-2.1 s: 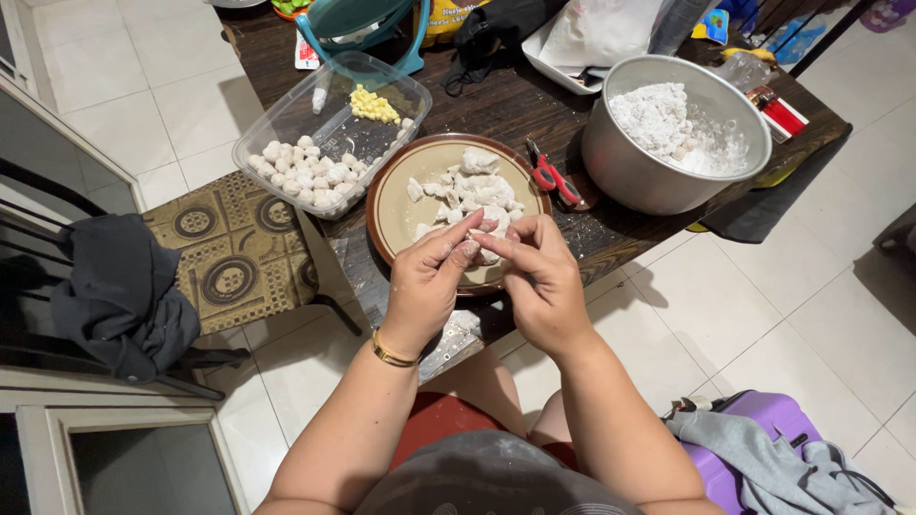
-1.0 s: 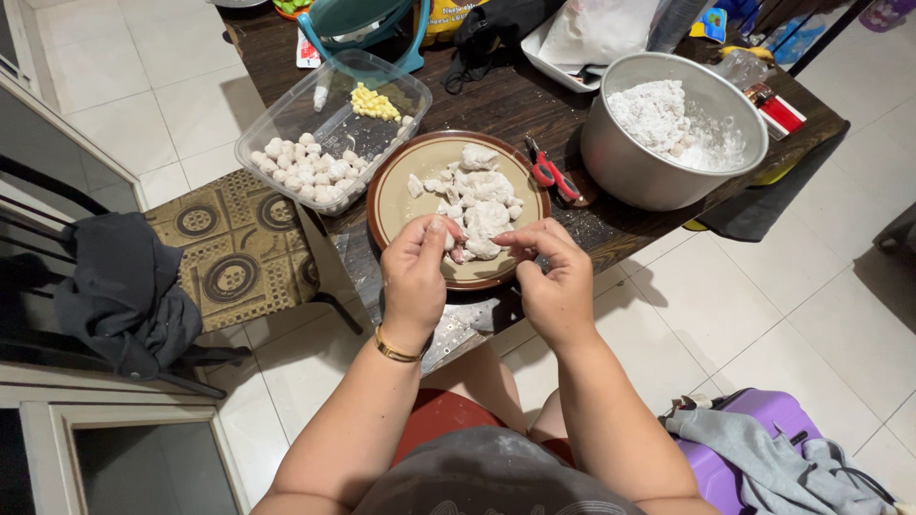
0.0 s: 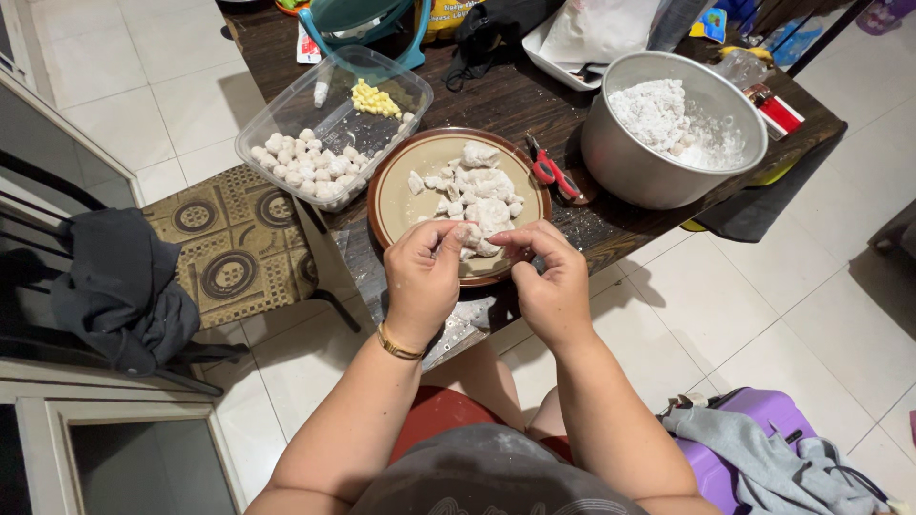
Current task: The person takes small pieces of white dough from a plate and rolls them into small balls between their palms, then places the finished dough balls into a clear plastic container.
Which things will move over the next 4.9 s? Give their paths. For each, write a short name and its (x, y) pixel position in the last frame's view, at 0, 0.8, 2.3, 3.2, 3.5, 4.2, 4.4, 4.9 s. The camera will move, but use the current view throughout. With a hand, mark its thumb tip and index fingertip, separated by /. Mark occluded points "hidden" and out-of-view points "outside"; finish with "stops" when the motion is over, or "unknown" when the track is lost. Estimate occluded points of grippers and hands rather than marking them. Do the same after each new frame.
small white dough piece: (471, 233) (483, 240) hidden hidden hidden (478, 238) (484, 243) (487, 251)
left hand: (461, 227)/(462, 226) (441, 230)/(483, 230) (486, 248)/(510, 237) (460, 227)/(479, 215) (467, 232)/(480, 224) (471, 227)/(474, 187) (478, 231)/(474, 179) (464, 225)/(474, 176)
right hand: (521, 264)/(496, 243) (488, 248)/(491, 218) (487, 254)/(501, 179) (512, 255)/(543, 207) (504, 251)/(533, 210) (477, 259)/(487, 221) (481, 256)/(490, 227) (483, 263)/(492, 236)

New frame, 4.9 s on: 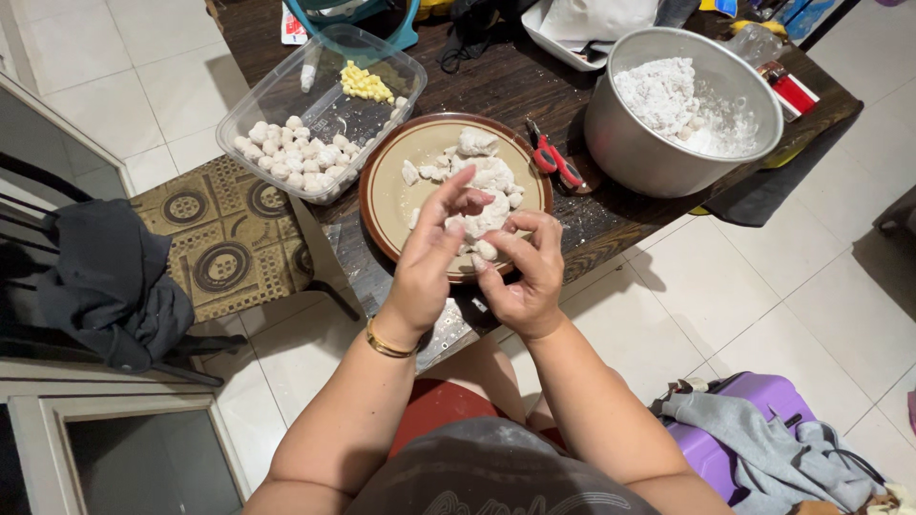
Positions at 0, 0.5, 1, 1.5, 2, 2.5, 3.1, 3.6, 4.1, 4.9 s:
small white dough piece: (485, 249) (499, 248) (496, 256) (504, 267) (492, 272) (471, 261) (443, 244) (436, 241) (448, 235) (437, 239)
left hand: (461, 223)/(470, 170) (491, 257)/(495, 225) (493, 269)/(491, 238) (504, 286)/(508, 253) (485, 280)/(500, 251) (461, 264)/(468, 248) (437, 238)/(437, 248) (408, 223)/(427, 224) (437, 230)/(451, 215) (412, 224)/(450, 224)
right hand: (481, 261)/(490, 234) (493, 250)/(510, 235) (510, 269)/(517, 258) (513, 278)/(532, 266) (505, 293)/(525, 278) (493, 301)/(502, 286) (482, 305)/(490, 285) (479, 304)/(485, 281) stops

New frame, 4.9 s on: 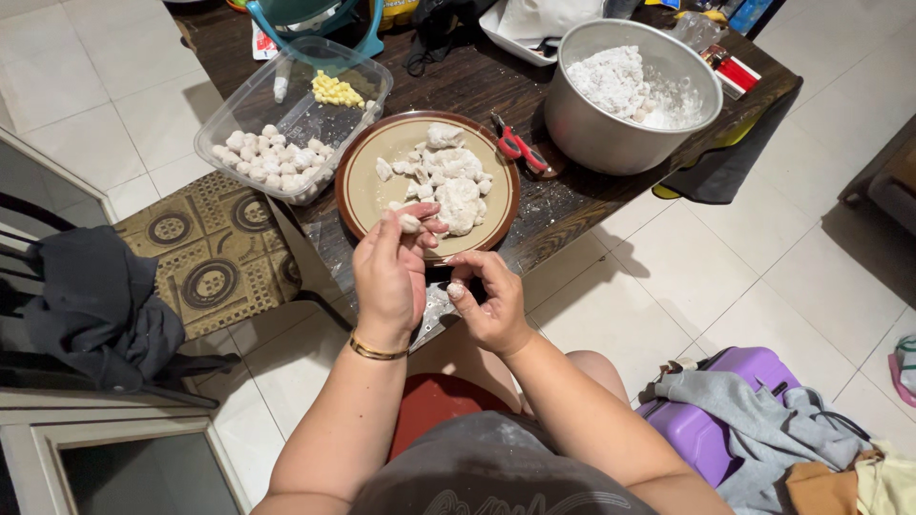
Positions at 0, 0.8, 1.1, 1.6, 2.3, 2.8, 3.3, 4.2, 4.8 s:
small white dough piece: (409, 223) (416, 227) (406, 229) (402, 231) (466, 267) (477, 251) (475, 268) (460, 259) (463, 260)
left hand: (384, 211)/(420, 209) (420, 222)/(430, 206) (388, 215)/(398, 179) (425, 225)/(392, 175) (483, 281)/(407, 197) (461, 291)/(421, 219) (474, 278)/(475, 244) (417, 280)/(457, 241) (372, 261)/(380, 193)
right hand: (452, 286)/(455, 263) (450, 284)/(454, 261) (450, 285)/(454, 261) (466, 265)/(467, 248) (483, 251)/(469, 217) (493, 241)/(487, 206) (494, 261)/(489, 200) (472, 261)/(476, 205) (463, 272)/(492, 207)

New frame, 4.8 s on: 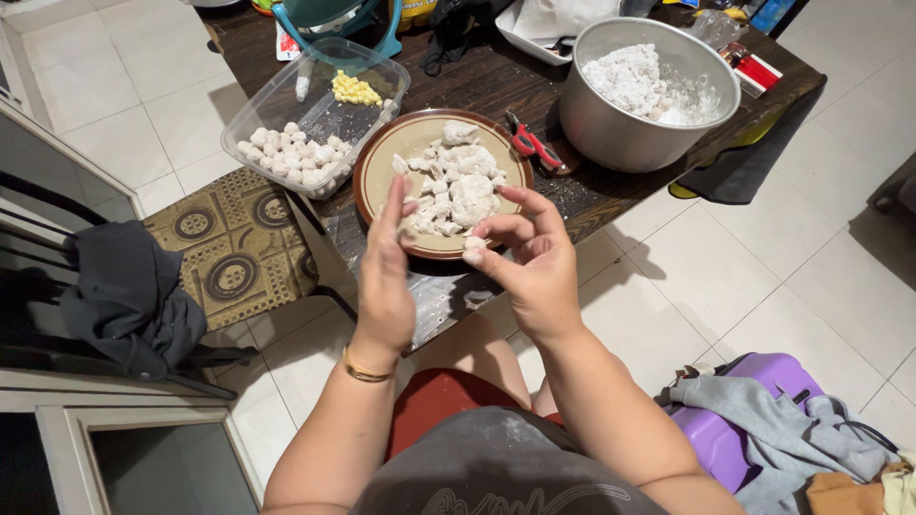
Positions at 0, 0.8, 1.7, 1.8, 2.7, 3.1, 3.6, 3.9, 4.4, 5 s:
small white dough piece: (474, 245) hidden hidden hidden hidden hidden hidden (502, 328) (484, 316) (516, 312)
left hand: (386, 240)/(394, 177) (402, 336)/(414, 209) (369, 239)/(434, 192) (419, 255)/(483, 211) (403, 252)/(479, 207) (403, 263)/(478, 215) (457, 273)/(502, 229) (429, 243)/(501, 231) (432, 250)/(490, 221) (510, 320)/(509, 280)
right hand: (474, 256)/(503, 193) (381, 317)/(371, 213) (414, 354)/(393, 239) (425, 295)/(430, 190) (451, 442)/(395, 305) (439, 450)/(394, 320) (432, 335)/(429, 218) (603, 267)/(544, 173) (506, 321)/(502, 252) (522, 321)/(565, 213)

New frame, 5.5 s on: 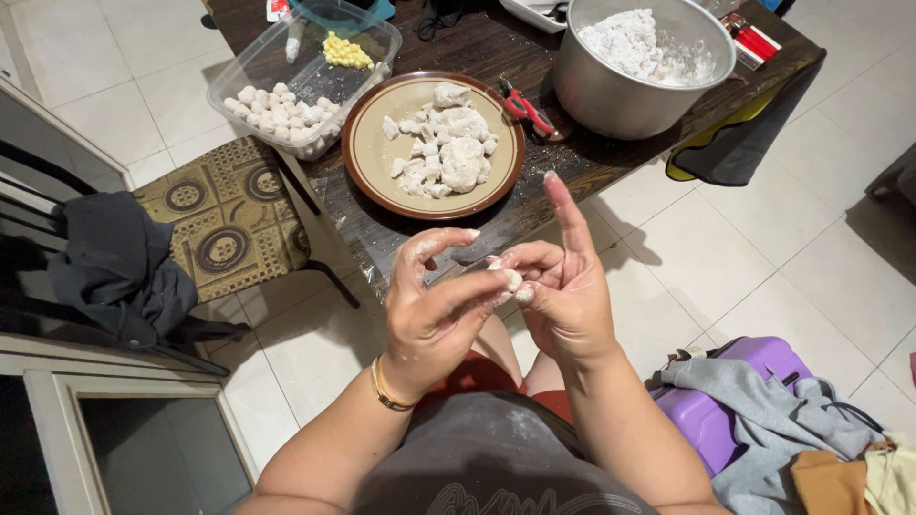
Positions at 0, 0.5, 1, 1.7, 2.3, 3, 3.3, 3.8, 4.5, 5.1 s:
small white dough piece: (510, 279) (497, 273) (488, 258) (673, 88) hidden hidden hidden hidden hidden hidden
small white dough piece: (389, 127) (389, 127) (389, 127) (389, 127) (389, 127) (383, 125) (395, 123) (417, 118) (453, 147) (442, 154)
left hand: (511, 297)/(503, 273) (491, 285)/(482, 258) (483, 267)/(474, 246) (466, 232)/(473, 207) (434, 215)/(436, 193) (377, 170)/(373, 177) (368, 165)/(367, 185) (394, 148)/(385, 131) (457, 165)/(442, 132) (433, 166)/(433, 146)
right hand: (521, 289)/(555, 181) (513, 278)/(549, 186) (505, 269)/(526, 179) (670, 89)/(667, 63) outside (392, 128)/(390, 116) (392, 122)/(395, 110) (422, 125)/(423, 120) (474, 141)/(469, 139) (463, 127)/(450, 136)

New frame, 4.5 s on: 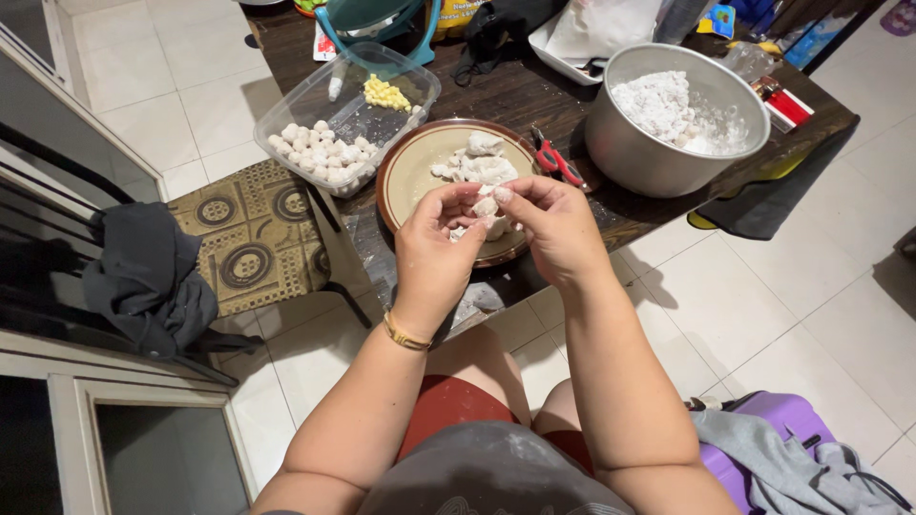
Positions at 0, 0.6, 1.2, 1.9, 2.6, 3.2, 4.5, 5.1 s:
small white dough piece: (485, 205) (473, 208) (411, 196) (387, 187) (393, 192) (399, 197) (418, 191) (495, 228)
left hand: (487, 219)/(474, 187) (462, 216)/(463, 195) (417, 210)/(411, 184) (395, 201)/(392, 184) (401, 204)/(401, 189) (408, 209)/(406, 193) (418, 200)/(418, 184) (474, 232)/(484, 217)
right hand: (505, 196)/(500, 192) (495, 181)/(481, 187) (411, 80)/(406, 74) (365, 95)/(361, 95) (380, 95)/(376, 96) (371, 93)/(372, 97) (448, 163)/(449, 157) (505, 229)/(515, 209)

